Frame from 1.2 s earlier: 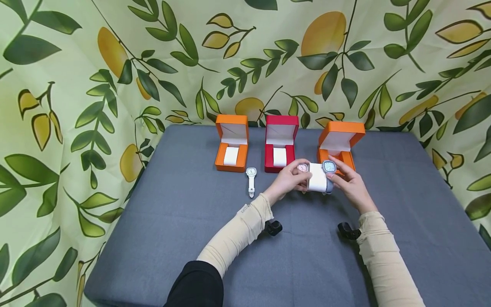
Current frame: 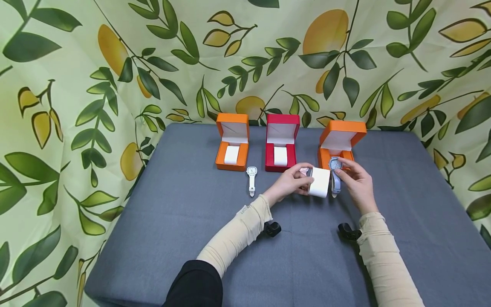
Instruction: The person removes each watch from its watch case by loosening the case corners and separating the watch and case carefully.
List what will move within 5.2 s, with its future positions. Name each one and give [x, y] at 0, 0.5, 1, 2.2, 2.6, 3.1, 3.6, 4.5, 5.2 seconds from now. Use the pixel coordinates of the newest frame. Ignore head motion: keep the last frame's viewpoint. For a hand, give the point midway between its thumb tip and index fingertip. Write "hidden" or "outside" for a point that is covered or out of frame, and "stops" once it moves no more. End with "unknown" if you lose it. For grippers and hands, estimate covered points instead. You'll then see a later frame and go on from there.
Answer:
blue wristwatch: [335, 173] [348, 173] [361, 176] [368, 183] [367, 183] hidden hidden hidden [372, 184]
white watch cushion: [319, 182] [319, 181] [318, 183] [327, 181] [333, 174] [339, 166] [340, 161] stops
left hand: [318, 175] [316, 175] [315, 177] [324, 175] [331, 168] [337, 161] [340, 161] [345, 165] [343, 168]
right hand: [341, 165] [355, 165] [369, 166] [374, 175] [374, 170] [351, 166] [352, 158] stops

